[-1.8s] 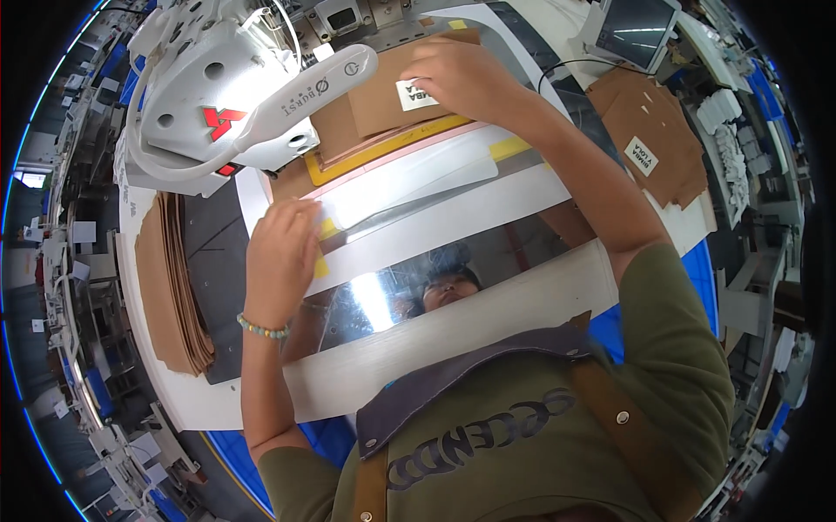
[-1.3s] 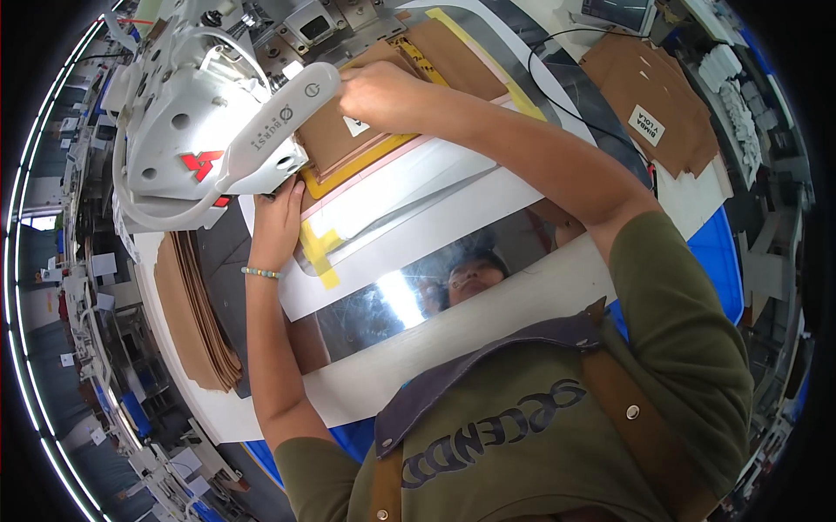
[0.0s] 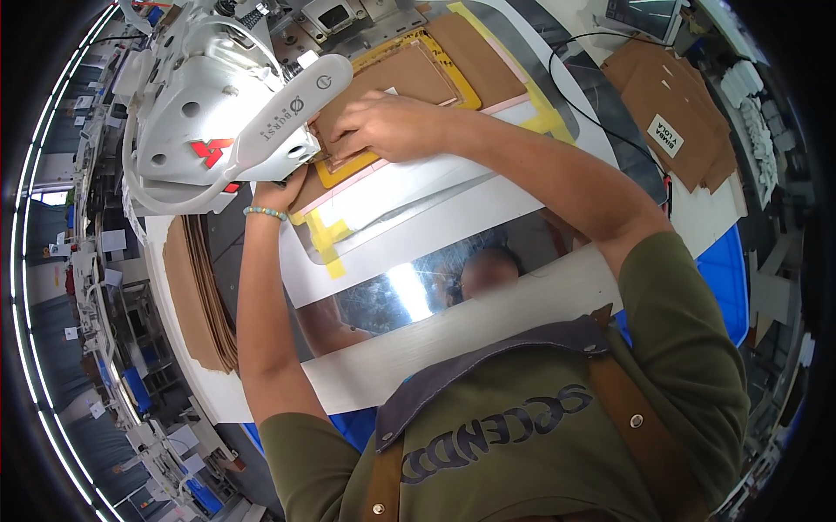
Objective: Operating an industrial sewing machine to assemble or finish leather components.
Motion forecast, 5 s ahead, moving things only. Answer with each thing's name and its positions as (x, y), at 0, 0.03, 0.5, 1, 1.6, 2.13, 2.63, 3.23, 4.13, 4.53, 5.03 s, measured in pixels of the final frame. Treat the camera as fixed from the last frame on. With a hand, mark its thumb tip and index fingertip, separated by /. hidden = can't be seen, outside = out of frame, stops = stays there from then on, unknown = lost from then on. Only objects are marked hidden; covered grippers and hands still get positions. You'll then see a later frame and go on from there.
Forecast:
brown pocket piece with white label: (375, 104) (375, 104) (377, 95) (381, 99) (394, 146) (397, 161) (403, 158) (396, 162) (353, 188) (327, 205) (296, 228)
large brown fabric panel: (398, 102) (398, 102) (398, 102) (398, 102) (408, 146) (406, 161) (408, 162) (407, 164) (366, 186) (339, 203) (310, 222)
yellow-framed sewing template: (398, 130) (398, 130) (398, 130) (398, 130) (411, 187) (420, 212) (427, 206) (423, 206) (384, 230) (356, 244) (326, 262)
left hand: (306, 159)/(301, 142) (305, 159)/(301, 142) (300, 157)/(297, 139) (313, 145)/(312, 125) (299, 176)/(298, 164) (311, 215)/(316, 197) (378, 210)/(384, 169) (390, 206)/(386, 167) (387, 200)/(379, 165) (381, 200)/(376, 165) (353, 193)/(352, 164)
right hand: (362, 146)/(336, 162) (361, 146)/(337, 161) (356, 147)/(341, 153) (356, 155)/(341, 163) (366, 151)/(347, 152) (414, 158)/(396, 154) (482, 127)/(454, 109) (483, 124)/(451, 108) (433, 144)/(411, 134) (408, 159)/(383, 145) (424, 169)/(403, 152)

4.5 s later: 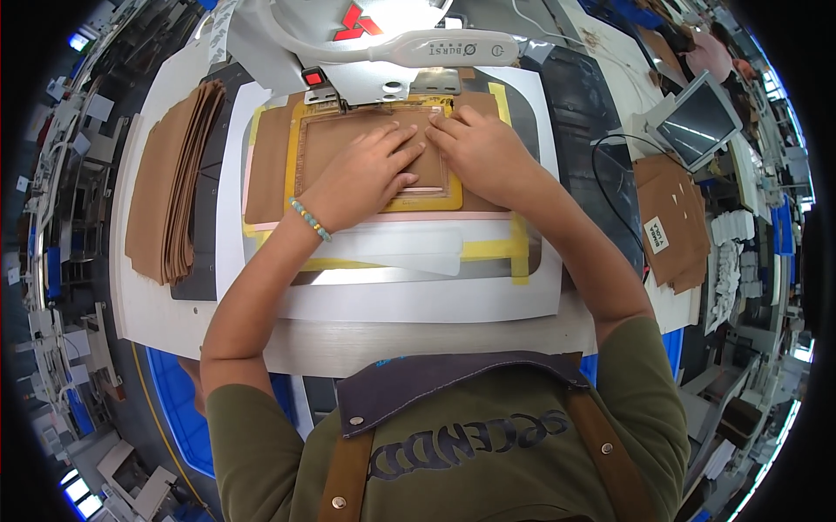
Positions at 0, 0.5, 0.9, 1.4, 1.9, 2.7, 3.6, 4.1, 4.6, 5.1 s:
brown pocket piece with white label: (372, 153) (332, 158) (333, 156) (327, 154) (324, 149) (335, 115) (451, 93) stops
large brown fabric panel: (372, 159) (341, 161) (339, 159) (336, 159) (336, 153) (340, 120) (334, 116) (368, 108) (442, 98) (452, 98)
yellow-framed sewing template: (372, 204) (339, 205) (333, 205) (332, 204) (332, 196) (332, 148) (329, 144) (359, 139) (443, 133) (454, 131)
left hand: (410, 177)/(421, 145) (388, 158)/(400, 133) (340, 172)/(352, 150) (355, 220)/(377, 184) (361, 208)/(382, 177) (368, 155)/(379, 132) (235, 139)/(230, 117) (261, 134)/(263, 114) (341, 114)/(330, 103) (345, 100)/(331, 97)
right hand: (449, 154)/(434, 132) (466, 169)/(456, 146) (468, 173)/(453, 158) (414, 157)/(389, 142) (449, 160)/(418, 142) (483, 143)/(467, 133) (455, 173)/(437, 159) (462, 212)/(443, 176) (469, 192)/(452, 158) (490, 172)/(476, 160)

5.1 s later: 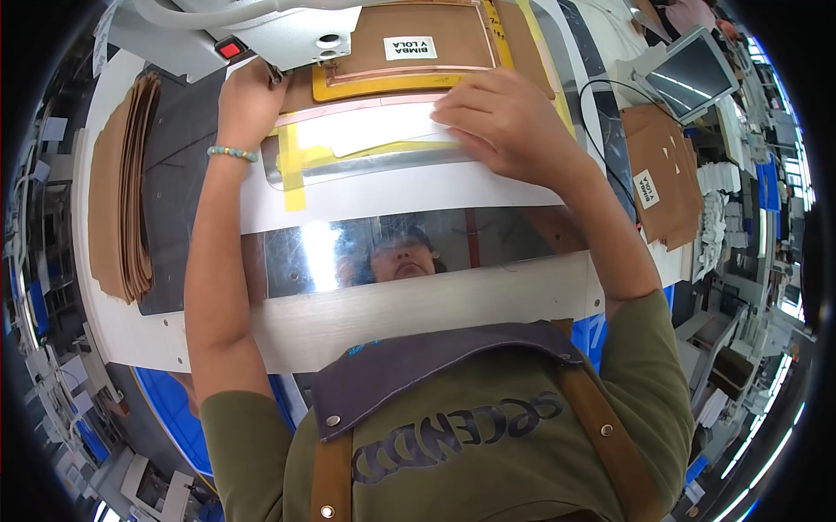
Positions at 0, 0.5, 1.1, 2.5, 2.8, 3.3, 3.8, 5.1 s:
brown pocket piece with white label: (410, 42) (127, 209) (213, 406) stops
large brown fabric panel: (410, 51) (143, 201) (214, 408) stops
left hand: (287, 69)/(272, 68) (70, 280)/(51, 282) (226, 451)/(220, 461) (290, 128)/(289, 113) (330, 149)/(313, 105) (333, 140)/(314, 102) (325, 137)/(313, 99) (324, 141)/(313, 102)
right hand: (459, 129)/(441, 116) (402, 136)/(402, 113) (409, 123)/(413, 112) (411, 53)/(403, 54) (399, 57)/(390, 59) (399, 49)/(390, 48) (480, 68)/(476, 70) (350, 61)/(335, 69)

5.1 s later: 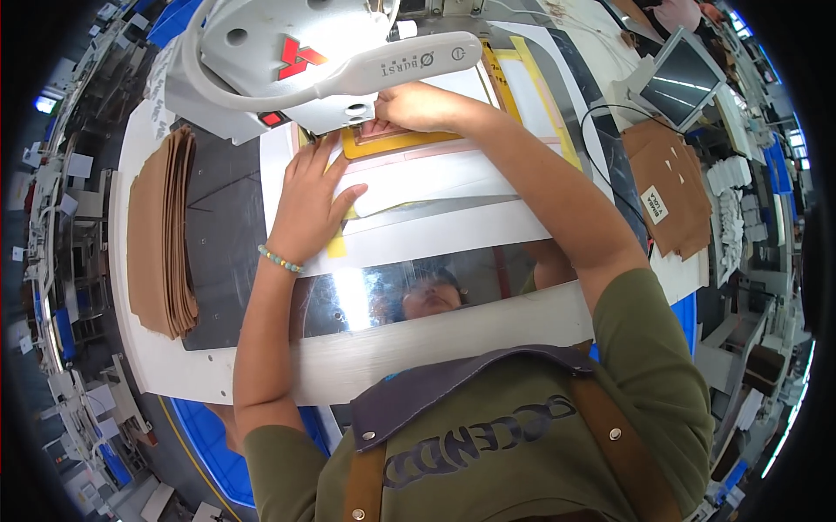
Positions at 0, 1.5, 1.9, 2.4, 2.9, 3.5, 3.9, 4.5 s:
large brown fabric panel: hidden hidden hidden (146, 242) (152, 225) (187, 188) (247, 185) (250, 186)
left hand: (359, 189)/(346, 154) (375, 436)/(379, 436) (370, 461)/(373, 460) (171, 242)/(171, 233) (163, 192)/(162, 186) (216, 184)/(221, 164) (271, 230)/(272, 212) (202, 278)/(199, 270)
right hand: (376, 115)/(363, 122) (520, 102)/(505, 83) (535, 89)/(524, 79) (529, 92)/(525, 88) (531, 99)/(528, 91) (519, 95)/(516, 87) (396, 185)/(384, 177) (369, 187)/(364, 185)

